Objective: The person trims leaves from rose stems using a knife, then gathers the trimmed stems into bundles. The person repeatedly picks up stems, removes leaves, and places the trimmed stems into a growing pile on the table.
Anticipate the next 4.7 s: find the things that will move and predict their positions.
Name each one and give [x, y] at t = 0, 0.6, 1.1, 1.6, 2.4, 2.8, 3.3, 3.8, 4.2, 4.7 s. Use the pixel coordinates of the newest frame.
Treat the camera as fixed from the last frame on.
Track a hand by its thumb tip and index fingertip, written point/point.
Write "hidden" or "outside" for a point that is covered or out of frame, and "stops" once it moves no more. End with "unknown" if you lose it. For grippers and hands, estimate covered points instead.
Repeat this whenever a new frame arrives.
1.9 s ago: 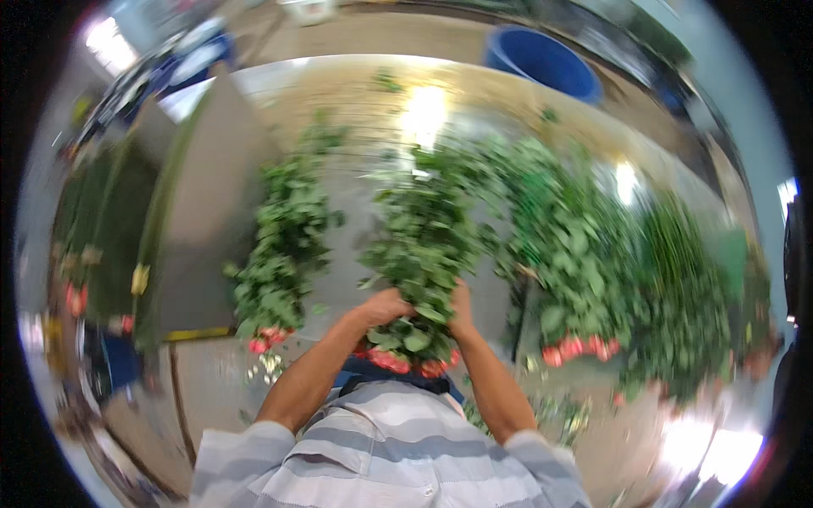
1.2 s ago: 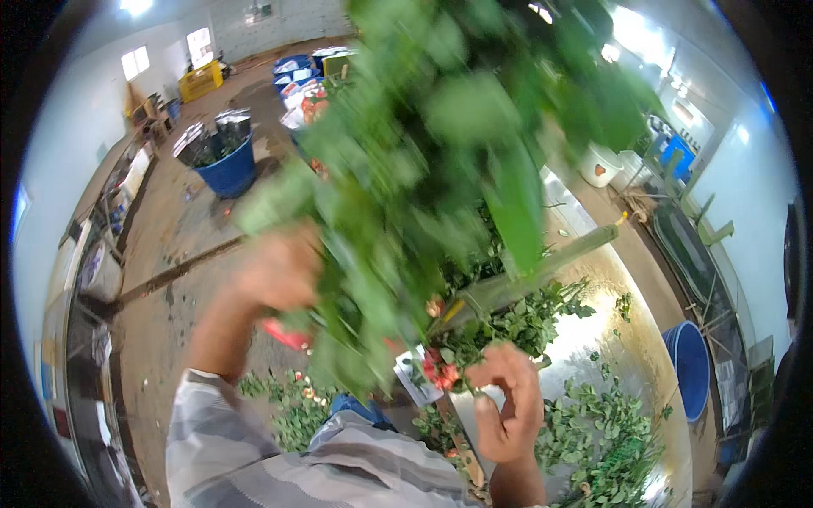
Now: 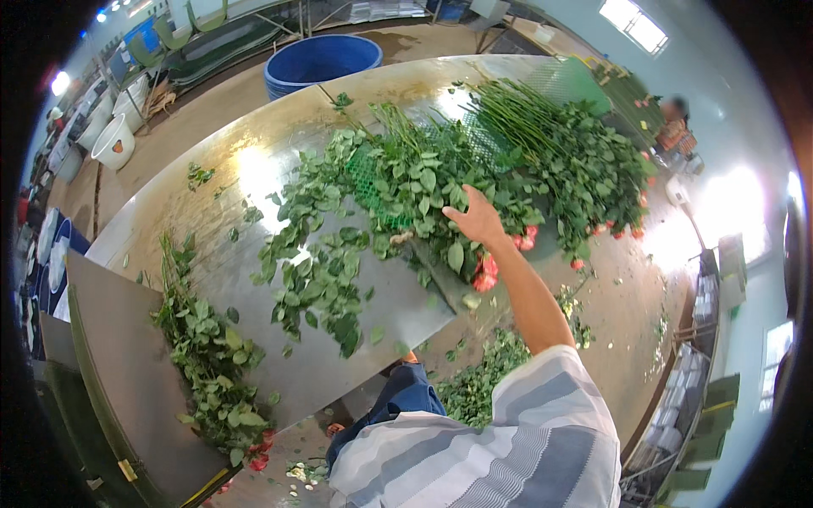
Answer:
leafy bunch of pink roses: [438, 190] [436, 207] [416, 201] [307, 287] [291, 286] [289, 302] [292, 294] stops
single leafy rose stem: hidden hidden hidden hidden hidden [320, 269] [349, 252] [368, 237] [329, 205] [201, 364]
left hand: [216, 493]/[205, 472] [445, 239]/[432, 242] [446, 233]/[419, 216] [313, 327]/[305, 327] [305, 311]/[299, 322] [260, 332]/[265, 333] [258, 342]/[251, 345] [267, 328]/[261, 322] [300, 317]/[288, 320] [294, 327]/[283, 323]
right hand: [446, 214]/[466, 191] [443, 222]/[453, 206] [434, 212]/[427, 212] [334, 295]/[342, 290] [322, 303]/[322, 299] [325, 289]/[327, 283] [345, 249]/[339, 251] [373, 250]/[378, 253] [322, 210]/[319, 219] [221, 323]/[223, 311]

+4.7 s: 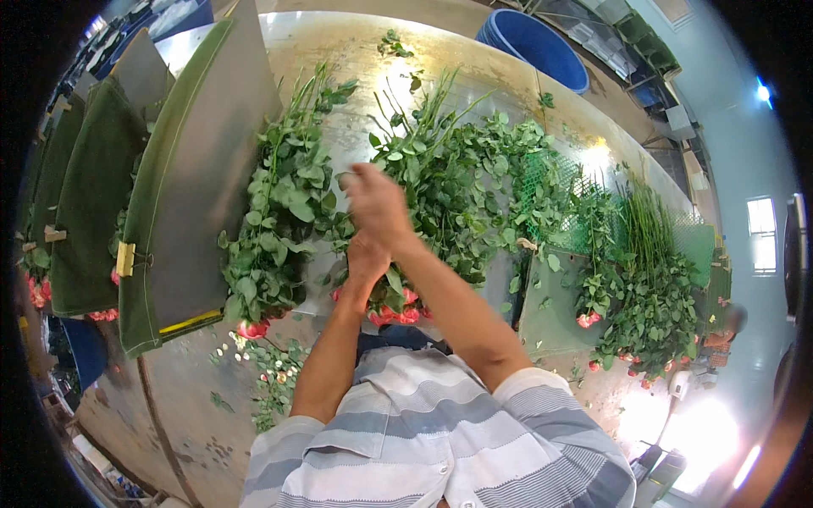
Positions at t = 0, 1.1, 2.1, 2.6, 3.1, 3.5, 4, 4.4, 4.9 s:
leafy bunch of pink roses: [426, 203] [441, 217] [493, 215] stops
single leafy rose stem: hidden [384, 199] [343, 212] [347, 204] [311, 183] hidden hidden hidden hidden
single leafy rose stem: hidden hidden hidden hidden hidden [427, 206] [354, 202] [360, 211] [363, 208]
left hand: [389, 235]/[379, 223] [378, 228]/[380, 227] [337, 241]/[328, 230] [334, 236]/[324, 227] [289, 225]/[274, 206] [424, 238]/[414, 233] [336, 249]/[330, 237] [341, 262]/[336, 251] [343, 255]/[337, 252]
right hand: [351, 181]/[354, 171] [468, 224]/[465, 223] [490, 254]/[490, 251] [489, 248]/[486, 244] [500, 251]/[509, 250] [509, 235]/[522, 226] [393, 245]/[398, 227] [429, 243]/[432, 226] [440, 231]/[447, 218]

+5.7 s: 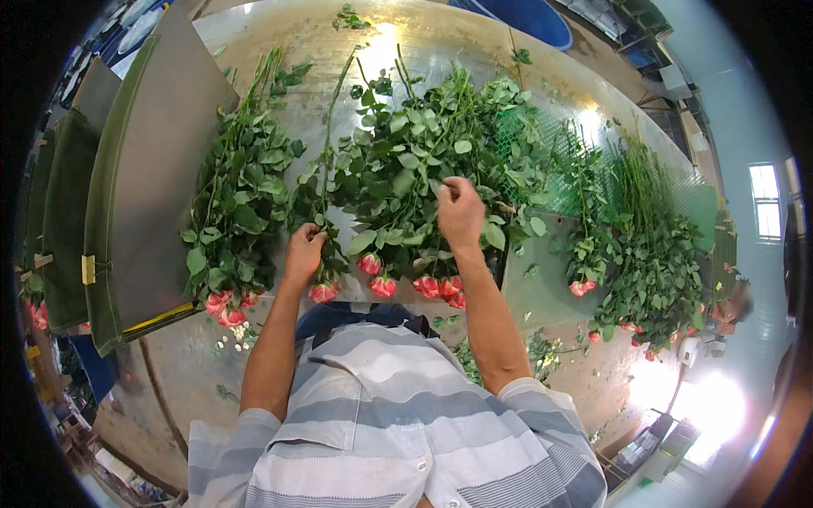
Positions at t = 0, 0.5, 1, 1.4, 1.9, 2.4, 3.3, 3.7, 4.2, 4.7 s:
single leafy rose stem: hidden hidden hidden hidden [424, 175] [331, 182] [345, 193] [219, 185] [89, 202] hidden
left hand: [323, 233]/[319, 232] [325, 233]/[321, 230] [332, 228]/[326, 218] [358, 258]/[351, 260] [359, 254]/[356, 253] [342, 246]/[339, 240] [354, 251]/[352, 249] [218, 299]/[219, 276] [102, 277]/[96, 262] [274, 326]/[260, 291]
right hand: [438, 189]/[445, 185] [424, 194]/[424, 192] [417, 207]/[414, 212] [366, 222]/[374, 219] [412, 209]/[421, 201] [382, 224]/[379, 207] [375, 218]/[375, 212] [385, 214]/[382, 210] [390, 209]/[387, 207] [381, 208]/[377, 204]

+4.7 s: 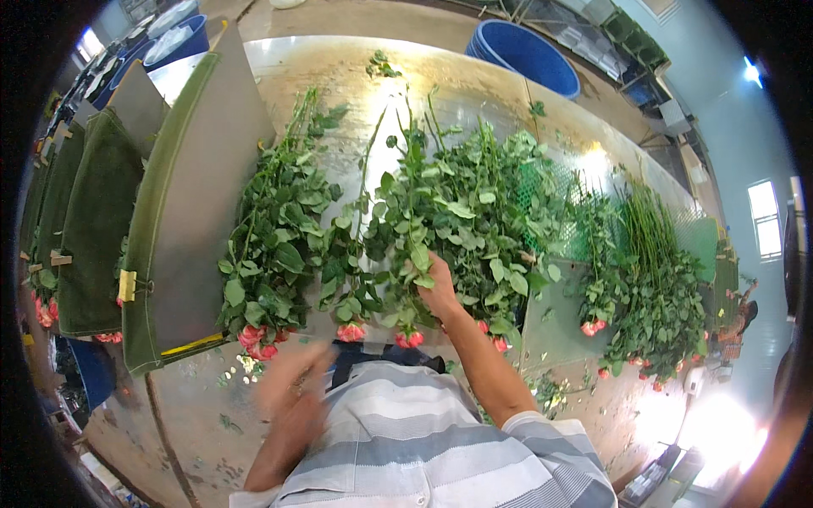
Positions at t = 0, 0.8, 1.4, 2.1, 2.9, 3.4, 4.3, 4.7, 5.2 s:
small bundle of pink roses: hidden [396, 245] [393, 237] [391, 240] [386, 246] [398, 248] [410, 245] [409, 245] [343, 241]
left hand: [323, 362]/[309, 328] [397, 297]/[400, 296] [396, 304]/[392, 297] [385, 304]/[389, 299] [389, 304]/[394, 297] [393, 309]/[385, 297] [400, 310]/[393, 291] [394, 311]/[385, 295] [322, 329]/[313, 287]
right hand: [414, 255]/[410, 250] [487, 247]/[491, 240] [405, 256]/[399, 252] [445, 260]/[455, 254] [449, 243]/[445, 237] [414, 277]/[410, 268] [435, 269]/[433, 267] [429, 277]/[429, 272] [419, 274]/[417, 262]

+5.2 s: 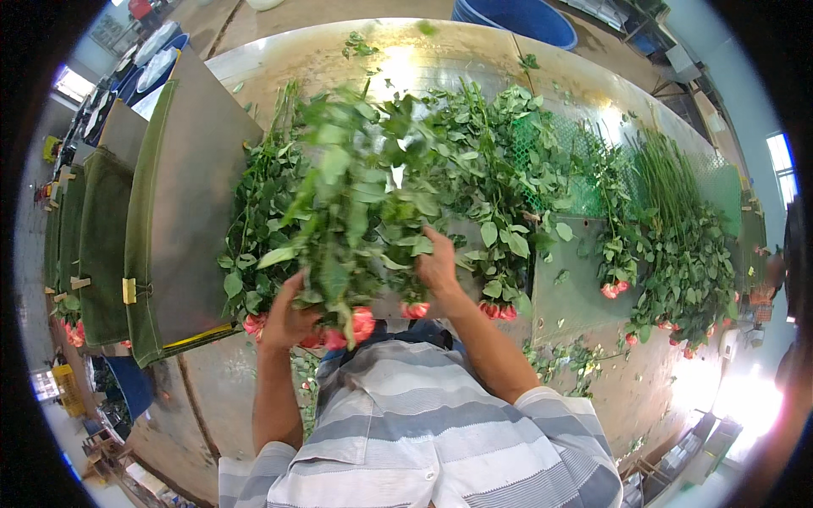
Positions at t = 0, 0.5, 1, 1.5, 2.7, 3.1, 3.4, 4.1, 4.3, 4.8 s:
leafy bunch of pink roses: [489, 210] [489, 210] [489, 210] [471, 218] [491, 211] [607, 254] [697, 360] [347, 323] [327, 319] [420, 271]
small bundle of pink roses: [337, 222] [330, 214] [428, 210] [333, 206] [382, 214] stops
left hand: [321, 311]/[309, 271] [322, 304]/[303, 271] [422, 282]/[422, 265] [335, 300]/[322, 268] [440, 293]/[440, 278] [463, 297]/[461, 289] [492, 324]/[493, 313] [358, 345]/[340, 340] [345, 342]/[333, 339] [424, 269]/[425, 263]
right hand: [419, 246]/[416, 234] [470, 220]/[480, 211] [502, 242]/[514, 243] [457, 245]/[472, 238] [432, 260]/[438, 261] [485, 270]/[487, 264] [552, 342]/[550, 329] [601, 242]/[618, 229] [606, 234]/[616, 232] [456, 268]/[454, 267]

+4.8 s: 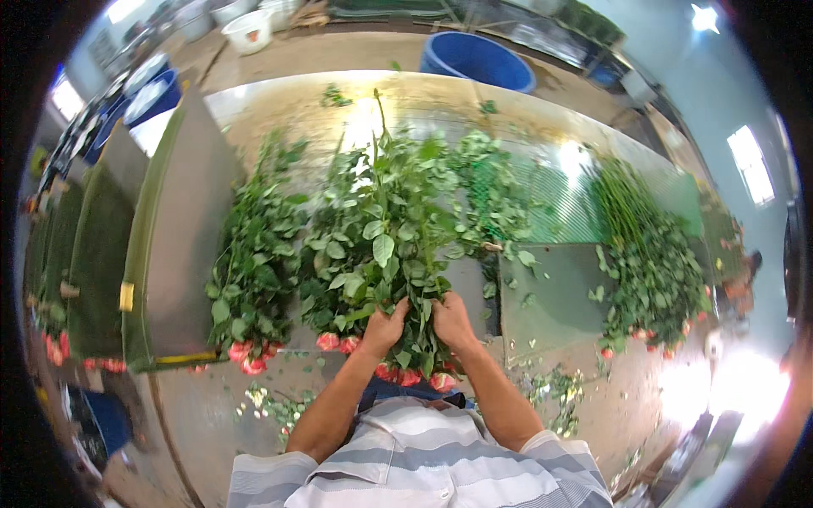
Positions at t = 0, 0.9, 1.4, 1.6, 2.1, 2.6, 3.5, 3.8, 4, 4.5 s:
leafy bunch of pink roses: [406, 260] [606, 349] [669, 420] [703, 409] [744, 242] hidden hidden hidden hidden hidden
small bundle of pink roses: [340, 254] [340, 254] [340, 254] [340, 254] [340, 254] [340, 254] [340, 254] [340, 254] [366, 247] [356, 251]
left hand: [402, 301]/[402, 297] [593, 419]/[594, 405] [635, 389]/[628, 390] [653, 353]/[645, 356] [618, 337]/[612, 332] [593, 376]/[580, 375] [483, 416]/[456, 410] [357, 309]/[315, 302] [363, 282]/[330, 280] [353, 311]/[345, 304]
right hand: [430, 301]/[428, 301] [568, 417]/[582, 399] [638, 429]/[642, 424] [684, 407]/[686, 404] [734, 268]/[743, 264] [723, 269]/[721, 263] [544, 368]/[529, 361] [425, 311]/[417, 302] [396, 269]/[390, 278] [371, 285]/[362, 287]

